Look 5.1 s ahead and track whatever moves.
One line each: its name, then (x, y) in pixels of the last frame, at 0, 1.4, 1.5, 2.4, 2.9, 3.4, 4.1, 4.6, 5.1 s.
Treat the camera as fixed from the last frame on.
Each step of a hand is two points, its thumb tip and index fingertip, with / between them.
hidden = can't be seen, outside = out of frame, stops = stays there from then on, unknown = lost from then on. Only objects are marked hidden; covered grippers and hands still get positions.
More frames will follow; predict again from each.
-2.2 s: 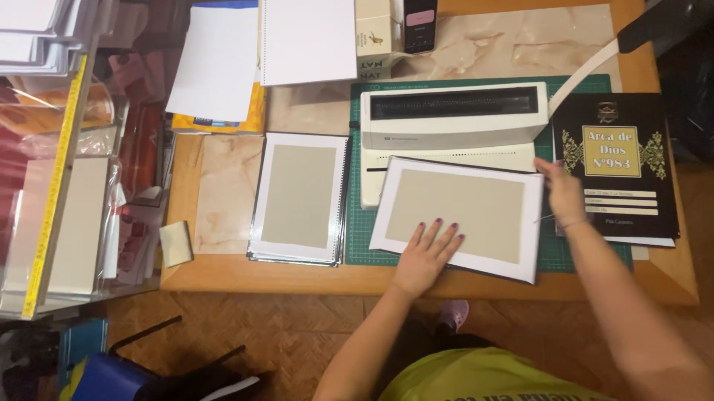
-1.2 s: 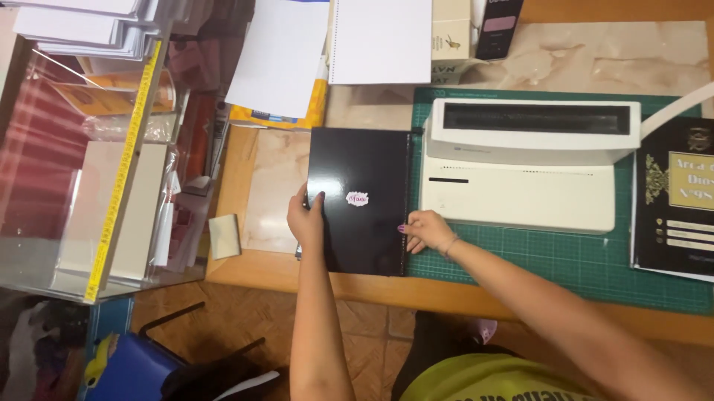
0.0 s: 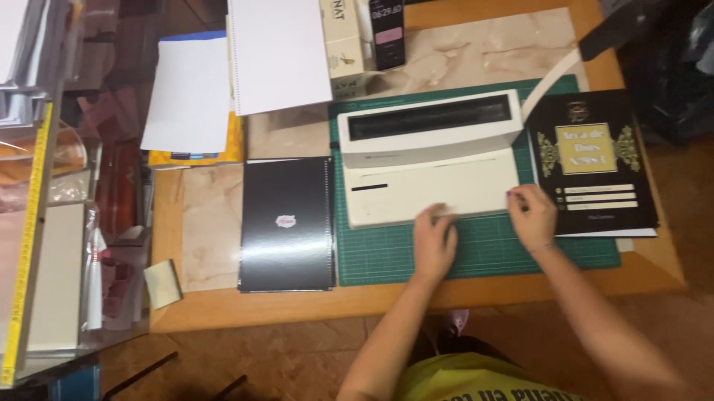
black Arca de Dios cover board: (588, 160) (547, 208) (529, 206) (439, 201) stops
left hand: (451, 228)/(455, 219) (482, 198)/(479, 188) (459, 195)/(460, 186) (408, 225)/(403, 190) (395, 259)/(397, 208) (388, 256)/(384, 203) (384, 252)/(374, 202) stops
right hand: (511, 196)/(509, 193) (601, 190)/(642, 175) (588, 186)/(615, 171) (484, 214)/(489, 197) (484, 247)/(474, 195) (486, 246)/(473, 195) (485, 244)/(470, 193) (486, 242)/(470, 192) (500, 240)/(488, 185)

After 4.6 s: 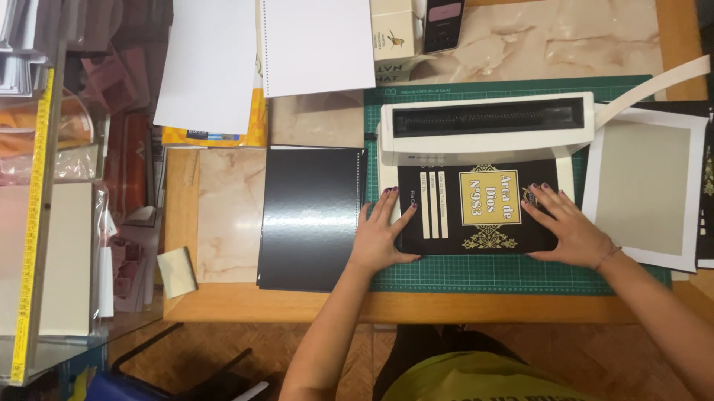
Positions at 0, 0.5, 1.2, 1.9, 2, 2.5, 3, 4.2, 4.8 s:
white binding machine lever with black grip: (678, 74) (678, 74) (678, 74) (678, 74) (678, 74) (678, 74) (678, 74) (678, 74) (653, 85)
left hand: (420, 258)/(415, 205) (420, 257)/(416, 204) (414, 257)/(405, 201) (413, 256)/(406, 198) (414, 256)/(405, 198) (413, 257)/(405, 196) (408, 255)/(411, 199) (393, 215)/(402, 185) (500, 155)/(525, 131)
right hand: (530, 256)/(523, 202) (546, 255)/(543, 196) (547, 256)/(550, 196) (552, 256)/(551, 197) (551, 256)/(549, 196) (555, 255)/(546, 191) (557, 255)/(548, 192) (569, 195)/(551, 179) (678, 84)/(684, 55)

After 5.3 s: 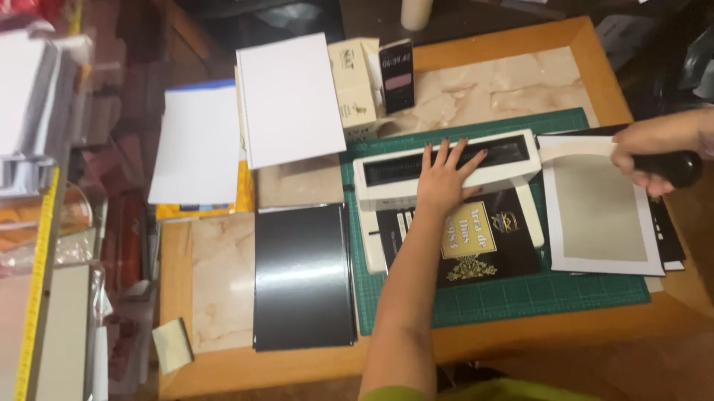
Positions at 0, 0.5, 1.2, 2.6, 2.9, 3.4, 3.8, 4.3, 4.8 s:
black Arca de Dios cover board: (463, 234) (463, 234) (463, 234) (458, 240) (454, 235) (456, 236) (456, 255) (504, 223) (348, 256)
white binding machine lever with black grip: (608, 147) (611, 165) (596, 224) (614, 209) (607, 124) (600, 105) (592, 105) (584, 106) (584, 106)
left hand: (480, 187)/(484, 151) (480, 188)/(482, 148) (481, 188)/(482, 146) (485, 244)/(479, 218) (483, 242)/(475, 215) (455, 276)/(469, 242) (445, 297)/(471, 270) (453, 277)/(473, 261) (305, 262)/(287, 255)
right hand: (653, 165)/(666, 186) (633, 206)/(640, 208) (597, 262)/(603, 256) (642, 244)/(654, 233) (642, 77)/(651, 61) (636, 45)/(628, 53) unknown

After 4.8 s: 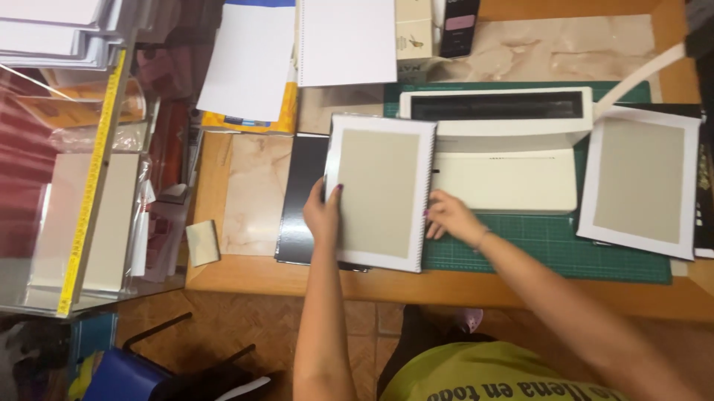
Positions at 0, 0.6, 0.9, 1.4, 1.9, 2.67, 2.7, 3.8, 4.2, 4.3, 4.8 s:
black Arca de Dios cover board: (377, 193) (333, 201) stops
cover board with white-bordered grey inner side: (640, 182) (640, 182) (640, 182) (640, 182) (637, 176) (602, 200) (602, 198) (480, 199) (482, 204) stops
left hand: (339, 185)/(323, 177) (321, 200)/(296, 187) (335, 193)/(313, 177) (524, 236)/(540, 228) (576, 226)/(567, 222) (493, 194)/(501, 190) (487, 194)/(495, 189) (411, 189)/(405, 166) (439, 241)/(432, 192) (439, 253)/(437, 193) (431, 253)/(445, 199)
right hand: (427, 214)/(425, 197) (373, 222)/(376, 218) (402, 219)/(397, 211) (583, 213)/(590, 202) (626, 221)/(638, 204) outside outside (557, 223)/(568, 201) (551, 230)/(568, 208) (554, 228)/(570, 208) (547, 220)/(555, 197)

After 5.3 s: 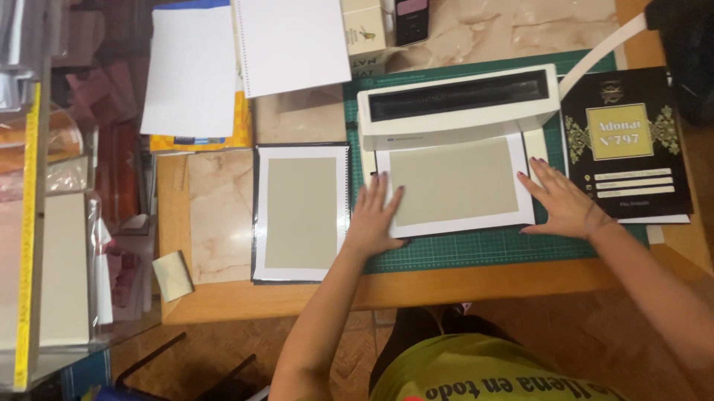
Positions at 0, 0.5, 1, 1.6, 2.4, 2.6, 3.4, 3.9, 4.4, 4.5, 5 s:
cover board with white-bordered grey inner side: (453, 183) (455, 186) (459, 187) (462, 185) (464, 180) (465, 180) (464, 179) (469, 184) (468, 185) stops
left hand: (408, 245)/(402, 188) (401, 246)/(393, 191) (403, 250)/(399, 195) (405, 250)/(399, 191) (402, 242)/(394, 187) (404, 241)/(395, 187) (396, 240)/(403, 185) (394, 215)/(406, 184) (395, 214)/(403, 182) (395, 215)/(402, 182) (392, 220)/(402, 181)
right hand: (523, 235)/(519, 173) (522, 232)/(517, 188) (529, 239)/(523, 205) (533, 232)/(520, 203) (539, 234)/(536, 173) (543, 231)/(535, 173) (531, 184)/(548, 167) (532, 172)/(539, 152) (530, 173)/(537, 152) (531, 173)/(538, 153) (536, 176)/(543, 155)

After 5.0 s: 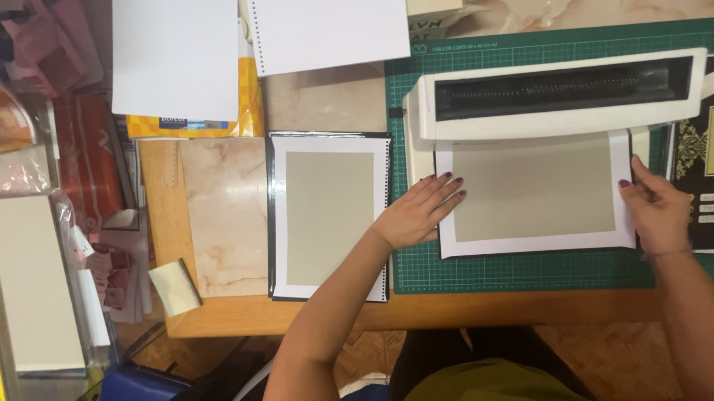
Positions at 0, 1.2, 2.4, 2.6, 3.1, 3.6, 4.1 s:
white binding machine lever with black grip: outside outside outside outside outside outside (657, 229)
left hand: (440, 232)/(463, 194) (448, 261)/(446, 202) (495, 244)/(479, 188) (541, 175)/(564, 111) (550, 142)/(540, 59) (547, 141)/(539, 62) (555, 148)/(539, 68)
right hand: (622, 185)/(636, 160) (610, 253)/(626, 182) (671, 205)/(685, 164) outside outside outside (636, 248)/(647, 239)

